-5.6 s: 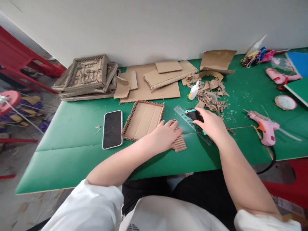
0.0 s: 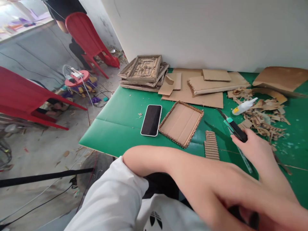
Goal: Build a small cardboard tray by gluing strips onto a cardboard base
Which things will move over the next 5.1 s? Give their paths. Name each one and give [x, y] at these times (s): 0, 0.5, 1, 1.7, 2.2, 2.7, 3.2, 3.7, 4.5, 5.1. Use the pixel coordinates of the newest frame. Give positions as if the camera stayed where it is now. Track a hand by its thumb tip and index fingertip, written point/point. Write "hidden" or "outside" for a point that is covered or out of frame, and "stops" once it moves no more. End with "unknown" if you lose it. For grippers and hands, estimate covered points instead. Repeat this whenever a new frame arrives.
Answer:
black and teal utility knife: [234, 127] [233, 128] [233, 128] [233, 127] [232, 127] [235, 127] [237, 127] [238, 124] [240, 124] [237, 125]
clear plastic ruler: [239, 148] [239, 151] [239, 151] [239, 151] [240, 154] [240, 148] [241, 150] [240, 148] [238, 144] [232, 143]
corrugated cardboard strip: [212, 148] [212, 148] [212, 148] [212, 148] [212, 148] [212, 148] [212, 148] [212, 148] [216, 152] [223, 149]
shallow plain cardboard tray: [181, 124] [181, 124] [181, 124] [185, 124] [200, 125] [210, 115] [203, 101] [189, 108] [193, 117] [193, 117]
left hand: [258, 229]/[260, 195] [215, 160]/[216, 152] [214, 154]/[215, 144] [201, 125]/[188, 123] [207, 125]/[197, 126] [185, 122]/[186, 121] [189, 103]/[187, 99] [193, 115]/[191, 113] [206, 164]/[216, 145] [217, 159]/[224, 141]
right hand: [233, 136]/[237, 136] [232, 135]/[237, 136] [231, 135]/[237, 137] [232, 136]/[237, 136] [232, 136]/[237, 136] [235, 136]/[238, 136] [236, 135]/[239, 136] [236, 135]/[239, 136] [236, 134]/[237, 131] [232, 135]/[232, 131]

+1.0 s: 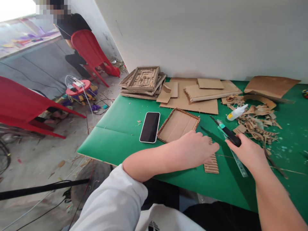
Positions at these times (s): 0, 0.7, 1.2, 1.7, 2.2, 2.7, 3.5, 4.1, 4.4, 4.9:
black and teal utility knife: [228, 133] [228, 132] [227, 132] [231, 132] [232, 132] [233, 129] [235, 129] [232, 130] stops
clear plastic ruler: [236, 156] [236, 156] [237, 158] [236, 153] [238, 155] [237, 153] [234, 149] [228, 147] stops
corrugated cardboard strip: [211, 157] [211, 157] [211, 157] [211, 157] [211, 157] [211, 157] [213, 157] [220, 154] stops
shallow plain cardboard tray: [179, 128] [182, 130] [194, 131] [202, 121] [194, 109] [184, 115] [187, 123] stops
left hand: [210, 159]/[210, 149] [198, 131]/[185, 129] [202, 130]/[193, 132] [181, 129]/[182, 128] [184, 111]/[182, 107] [188, 122]/[187, 119] [205, 169]/[213, 150] [214, 164]/[221, 146] [215, 164]/[222, 146] [221, 159]/[216, 142]
right hand: [227, 140]/[232, 142] [228, 141]/[233, 141] [228, 141]/[232, 141] [231, 141]/[234, 140] [231, 140]/[235, 141] [231, 140]/[235, 141] [231, 139]/[233, 136] [227, 139]/[228, 136] [226, 140]/[227, 138] [230, 141]/[229, 136]

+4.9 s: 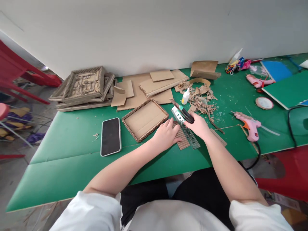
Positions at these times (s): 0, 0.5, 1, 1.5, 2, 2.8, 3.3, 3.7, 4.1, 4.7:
black and teal utility knife: [184, 113] [189, 109] [192, 107] [192, 108] [192, 109] [183, 122] [197, 114] [193, 118] stops
clear plastic ruler: [186, 128] [188, 125] [190, 123] [189, 124] [191, 127] [187, 143] [181, 140] [182, 139] stops
corrugated cardboard strip: [181, 137] [180, 136] [174, 124] [168, 120] [181, 135] [184, 141] stops
left hand: [182, 140]/[176, 127] [181, 142]/[182, 123] [174, 128]/[176, 105] [170, 124]/[170, 103] [180, 132]/[173, 118] [178, 134]/[176, 128] [182, 141]/[181, 133] [187, 153]/[183, 131] stops
right hand: [185, 122]/[184, 118] [188, 120]/[188, 116] [189, 119]/[190, 114] [189, 119]/[189, 114] [189, 122]/[190, 118] [181, 132]/[185, 129] [190, 123]/[192, 123] [189, 129]/[189, 126] stops

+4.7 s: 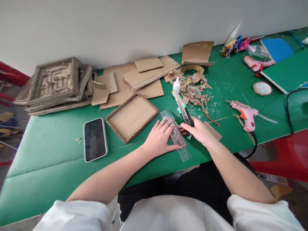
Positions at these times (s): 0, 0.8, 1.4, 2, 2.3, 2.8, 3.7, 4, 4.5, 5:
black and teal utility knife: [184, 114] [185, 113] [183, 117] [180, 118] [181, 117] [181, 118] [199, 120] [192, 131] [180, 123] [179, 123]
right hand: [180, 123]/[180, 121] [181, 123]/[182, 121] [182, 123]/[182, 120] [180, 124]/[180, 121] [180, 124]/[180, 121] [180, 124]/[180, 121] [198, 126]/[198, 121] [196, 138]/[196, 125] [182, 132]/[182, 120] [180, 131]/[181, 119]

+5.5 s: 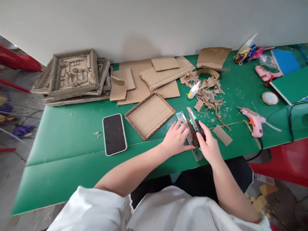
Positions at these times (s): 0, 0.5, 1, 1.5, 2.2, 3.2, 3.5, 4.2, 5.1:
black and teal utility knife: [197, 125] [199, 132] [197, 132] [194, 131] [196, 130] [200, 139] [202, 143] [207, 154] [212, 162]
right hand: [198, 133]/[198, 122] [202, 139]/[200, 128] [201, 139]/[197, 128] [200, 139]/[195, 127] [202, 140]/[197, 128] [207, 150]/[203, 138] [210, 156]/[205, 142] [216, 168]/[210, 153] [222, 179]/[215, 161]

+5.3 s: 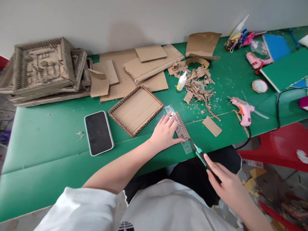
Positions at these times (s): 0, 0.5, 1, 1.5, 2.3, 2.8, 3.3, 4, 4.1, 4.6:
black and teal utility knife: [201, 155] [199, 134] [188, 124] [183, 123] [184, 124] [190, 136] [195, 146] [206, 137] [195, 130] [184, 121]
right hand: [210, 170]/[204, 154] [205, 146]/[202, 133] [192, 132]/[186, 121] [189, 133]/[184, 120] [191, 135]/[185, 123] [197, 149]/[190, 135] [204, 161]/[197, 146] [213, 152]/[207, 135] [203, 141]/[197, 127] [191, 130]/[184, 118]

